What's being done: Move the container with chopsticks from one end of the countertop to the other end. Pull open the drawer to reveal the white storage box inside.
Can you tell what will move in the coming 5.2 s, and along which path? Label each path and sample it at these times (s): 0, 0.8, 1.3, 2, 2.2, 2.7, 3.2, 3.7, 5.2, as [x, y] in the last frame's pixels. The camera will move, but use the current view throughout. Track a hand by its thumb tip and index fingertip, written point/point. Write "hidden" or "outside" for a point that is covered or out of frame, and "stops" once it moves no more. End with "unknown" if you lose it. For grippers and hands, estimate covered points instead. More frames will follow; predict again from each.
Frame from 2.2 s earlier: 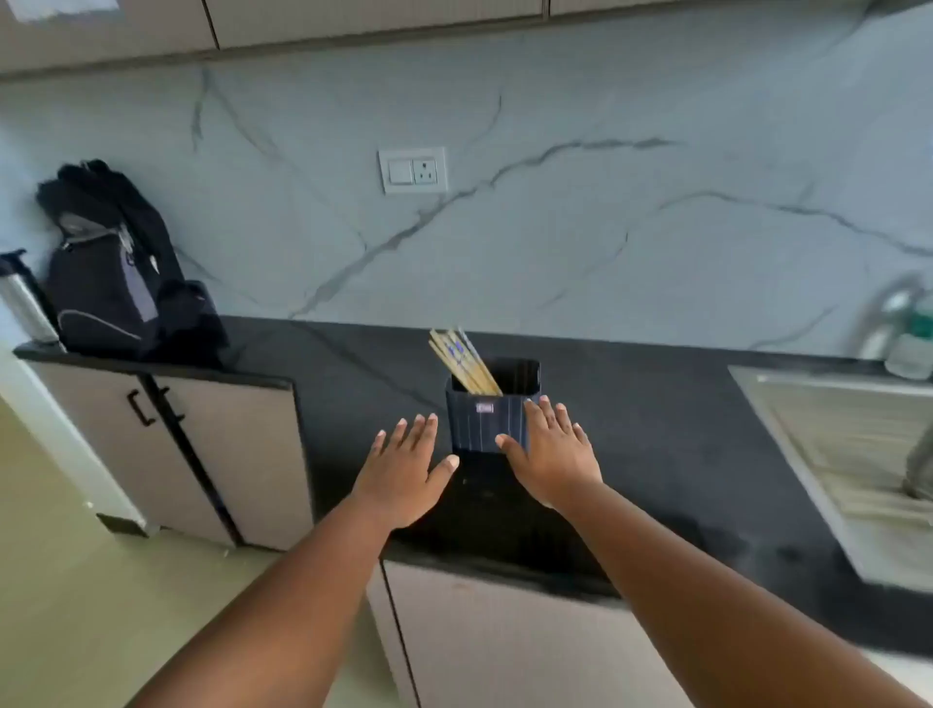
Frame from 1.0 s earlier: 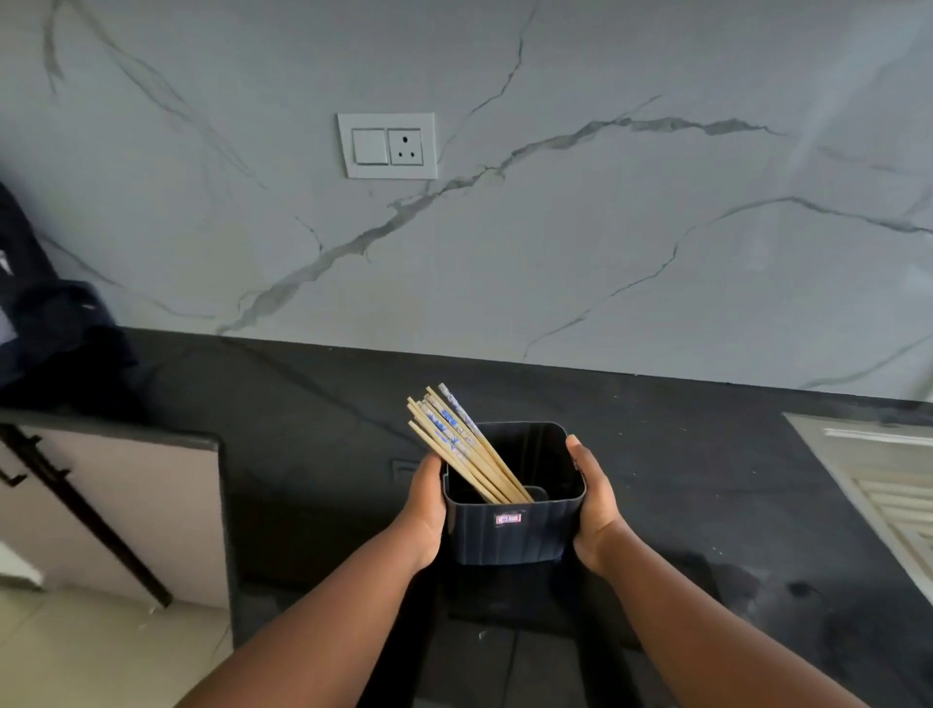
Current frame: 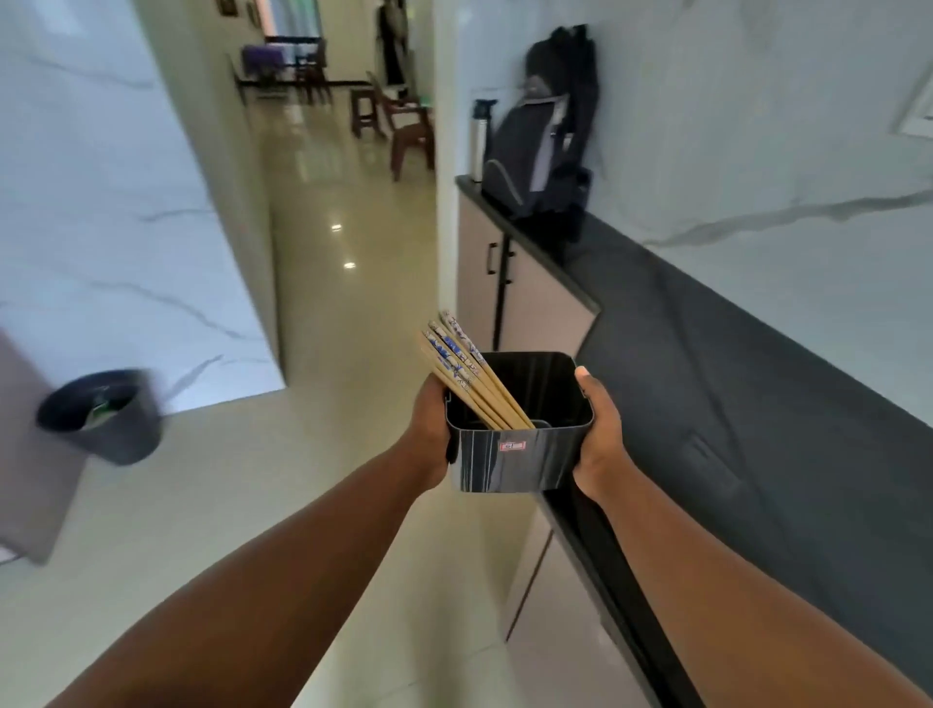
dark grey ribbed container: [516, 423] outside outside hidden hidden hidden hidden hidden hidden
bunch of wooden chopsticks: [477, 375] outside outside hidden hidden hidden hidden hidden hidden
left hand: [447, 364]/[485, 383] outside outside unknown
right hand: [576, 371]/[538, 390] outside outside unknown

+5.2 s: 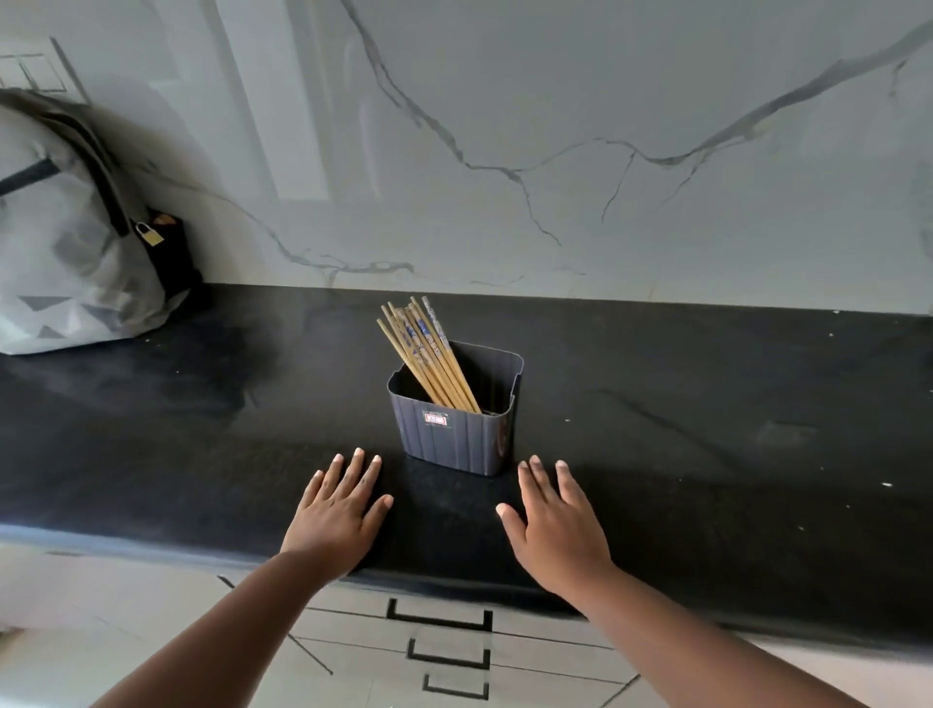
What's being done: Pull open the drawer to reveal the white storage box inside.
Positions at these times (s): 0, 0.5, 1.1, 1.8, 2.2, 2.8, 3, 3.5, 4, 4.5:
beige drawer with black handle: [439, 610] [439, 610] [456, 602] [470, 598] [461, 662] [467, 622] stops
white slotted storage box: hidden hidden hidden hidden [465, 613] [455, 646] stops
left hand: [387, 494]/[373, 449] [349, 641]/[352, 555] [403, 683]/[421, 597] outside/[413, 634] outside outside outside outside outside/[363, 614] [392, 365]/[367, 352]
right hand: [507, 505]/[523, 456] [451, 632]/[501, 571] [454, 669]/[463, 601] outside/[457, 676] outside outside outside outside [436, 627]/[487, 548] [464, 415]/[513, 364]

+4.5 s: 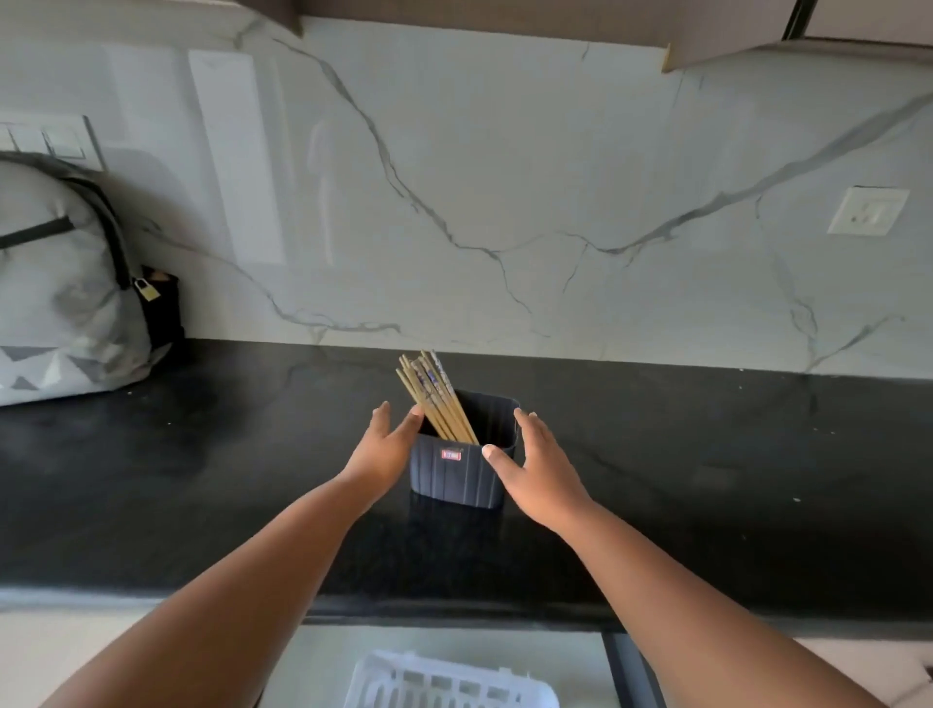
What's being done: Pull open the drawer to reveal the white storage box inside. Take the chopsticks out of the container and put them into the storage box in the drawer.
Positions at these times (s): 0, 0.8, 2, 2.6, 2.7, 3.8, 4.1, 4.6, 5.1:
dark grey ribbed container: [462, 453] [462, 490] stops
pair of wooden chopsticks: hidden hidden hidden [492, 380] [489, 362] [450, 412] [455, 412] [475, 422] [461, 407]
bunch of wooden chopsticks: [437, 400] [431, 437] [430, 441] [417, 458] stops
left hand: [422, 404]/[388, 397] [438, 471]/[429, 442] [435, 456]/[428, 435] [429, 355]/[400, 312] [474, 345]/[465, 318] [473, 383]/[497, 400] [480, 384]/[499, 400] [497, 408]/[508, 418] [457, 416]/[465, 436]
right hand: [486, 445]/[518, 404] [500, 477]/[510, 422] [427, 418]/[427, 420] [489, 331]/[493, 334] [489, 306]/[489, 309] [466, 461]/[440, 454] [468, 450]/[445, 448] [478, 378]/[476, 378] [456, 388]/[455, 379]

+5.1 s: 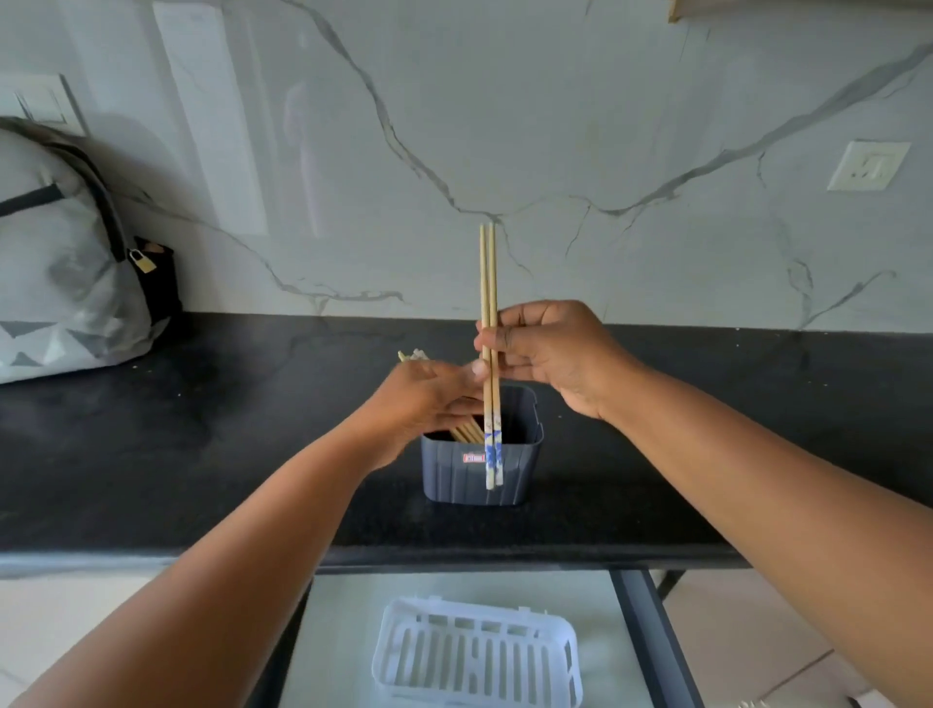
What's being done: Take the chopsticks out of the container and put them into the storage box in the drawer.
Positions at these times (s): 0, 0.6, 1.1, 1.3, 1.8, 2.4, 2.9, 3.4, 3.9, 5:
pair of wooden chopsticks: [491, 358] [460, 648] [441, 671] [448, 674] [451, 687] [464, 685] stops
bunch of wooden chopsticks: [452, 412] [452, 412] [452, 412] [452, 412] [452, 412] [452, 412] [452, 412] [443, 388] stops
left hand: [486, 368]/[490, 389] [391, 504]/[360, 462] [392, 503]/[361, 460] [392, 503]/[361, 461] [393, 503]/[362, 461] [395, 503]/[363, 460] [423, 378]/[418, 390] [428, 385]/[426, 402] [435, 378]/[420, 401] [444, 396]/[440, 390]
right hand: [484, 340]/[481, 332] [451, 654]/[456, 660] [439, 681]/[450, 686] [445, 682]/[452, 686] [455, 668]/[438, 665] [447, 593]/[429, 590] [466, 381]/[458, 380] [444, 408]/[442, 408] [441, 399]/[450, 406] [450, 415]/[453, 412]

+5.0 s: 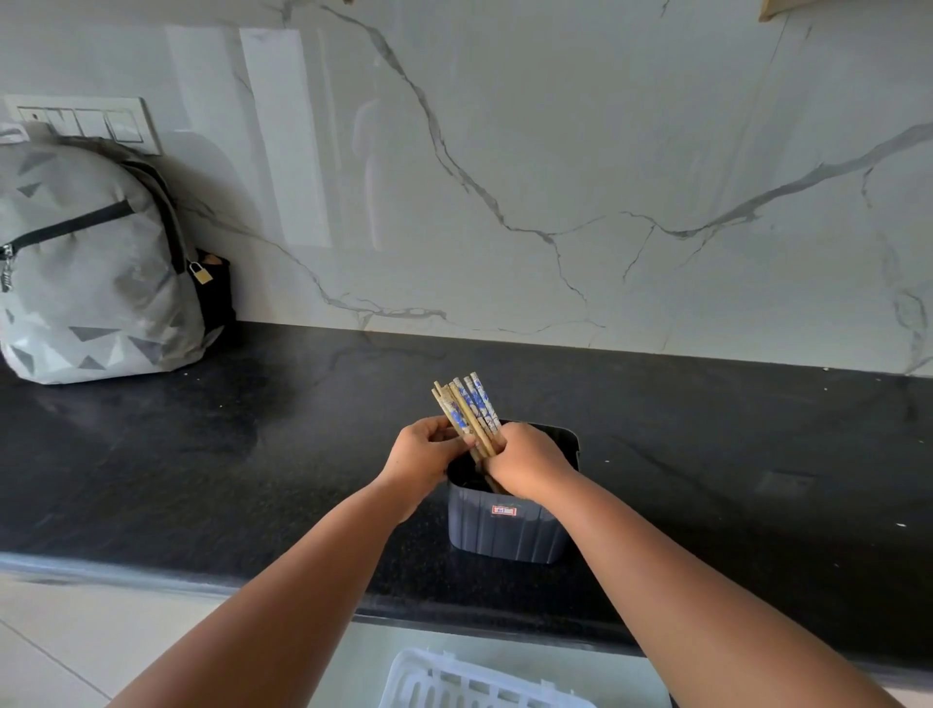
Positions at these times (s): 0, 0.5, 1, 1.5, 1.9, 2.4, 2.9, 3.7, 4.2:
pair of wooden chopsticks: hidden [524, 388] [506, 444] [506, 442] [520, 454] [524, 460] [509, 483] [478, 618] outside
bunch of wooden chopsticks: [474, 428] [478, 466] stops
left hand: [477, 437]/[473, 428] [497, 346]/[483, 324] [467, 402]/[523, 362] [491, 377]/[500, 368] [527, 383]/[527, 381] [533, 393]/[532, 395] [526, 374]/[518, 374] [470, 443]/[470, 480] [419, 528]/[384, 483]
right hand: [482, 456]/[486, 452] [510, 377]/[512, 365] [509, 373]/[511, 366] [525, 388]/[523, 377] [513, 404]/[510, 387] [516, 412]/[516, 377] [497, 435]/[526, 365] [496, 592]/[496, 581] outside

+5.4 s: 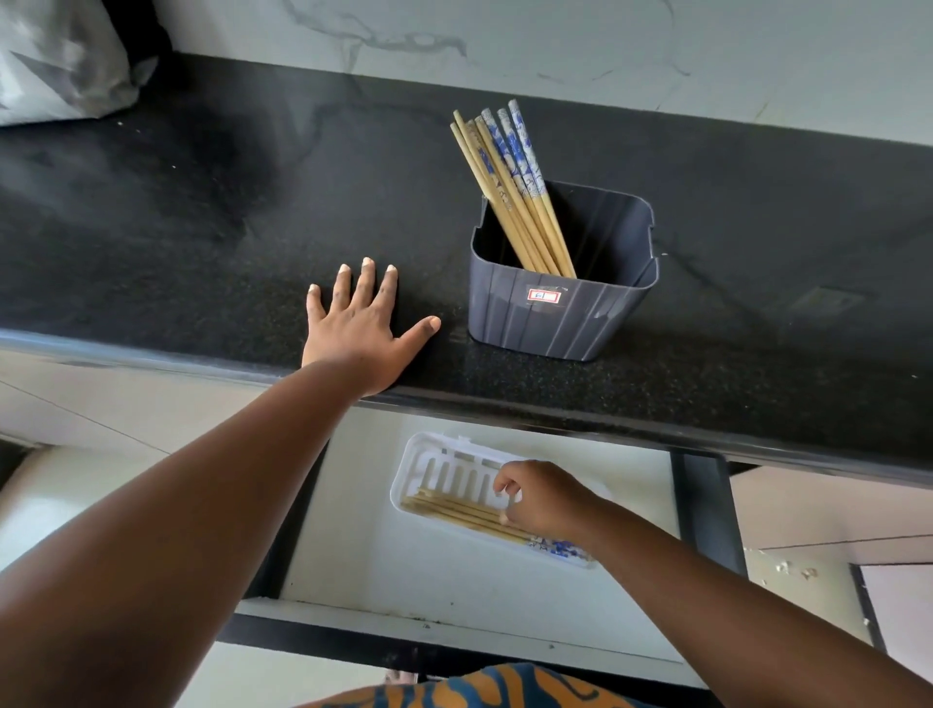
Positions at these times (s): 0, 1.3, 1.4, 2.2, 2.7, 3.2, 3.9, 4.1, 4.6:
pair of wooden chopsticks: hidden hidden hidden [535, 177] [613, 82] [532, 206] [538, 221] [546, 230] [515, 413]
left hand: [432, 318]/[388, 265] [432, 317]/[387, 263] [431, 316]/[386, 262] [430, 316]/[386, 263] [487, 4]/outside outside [595, 5]/[600, 6] [592, 14]/[597, 25] [435, 186]/[441, 205]
right hand: [503, 520]/[496, 492] [497, 233]/[524, 203] [500, 237]/[524, 215] [534, 191]/[564, 220] [622, 6]/[616, 20] [528, 132]/[526, 128] [533, 177]/[536, 164] [541, 175]/[537, 167] [501, 410]/[505, 410]

